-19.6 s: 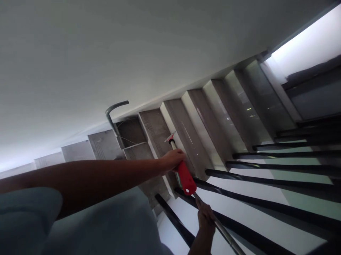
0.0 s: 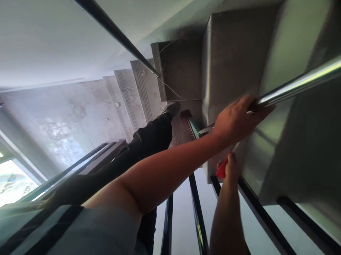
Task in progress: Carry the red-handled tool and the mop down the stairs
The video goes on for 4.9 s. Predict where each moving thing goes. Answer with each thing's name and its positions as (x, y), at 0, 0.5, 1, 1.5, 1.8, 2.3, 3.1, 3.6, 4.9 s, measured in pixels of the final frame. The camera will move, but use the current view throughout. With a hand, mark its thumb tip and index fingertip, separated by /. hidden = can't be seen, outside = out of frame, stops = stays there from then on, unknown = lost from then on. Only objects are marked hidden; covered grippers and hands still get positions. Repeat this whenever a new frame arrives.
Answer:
red-handled metal scraper tool: (225, 165) (190, 186) (182, 183) (180, 182) (180, 183) (187, 173) (184, 186) hidden hidden
green push broom with steel pole: (248, 109) (246, 109) (246, 108) (240, 113) (239, 112) (242, 110) (248, 109) stops
left hand: (274, 109)/(263, 110) (270, 107)/(259, 111) (278, 108)/(259, 111) (271, 110)/(255, 114) (269, 109)/(258, 110) (268, 110)/(257, 111) (277, 107)/(261, 111) (280, 109)/(263, 115) (273, 106)/(260, 110)
right hand: (232, 153)/(226, 155) (197, 176)/(199, 175) (192, 171)/(196, 171) (190, 169)/(195, 169) (190, 169)/(195, 169) (193, 165)/(197, 165) (193, 172)/(195, 170) unknown

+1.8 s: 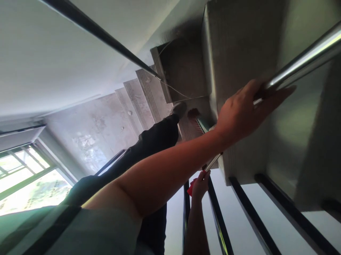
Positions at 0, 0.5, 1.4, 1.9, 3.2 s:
red-handled metal scraper tool: (196, 183) (202, 173) (201, 187) hidden hidden
green push broom with steel pole: (253, 100) (257, 97) (265, 94) stops
left hand: (293, 89)/(277, 93) (292, 91)/(277, 95) (304, 84)/(283, 94) (309, 87)/(285, 97) (299, 85)/(281, 92)

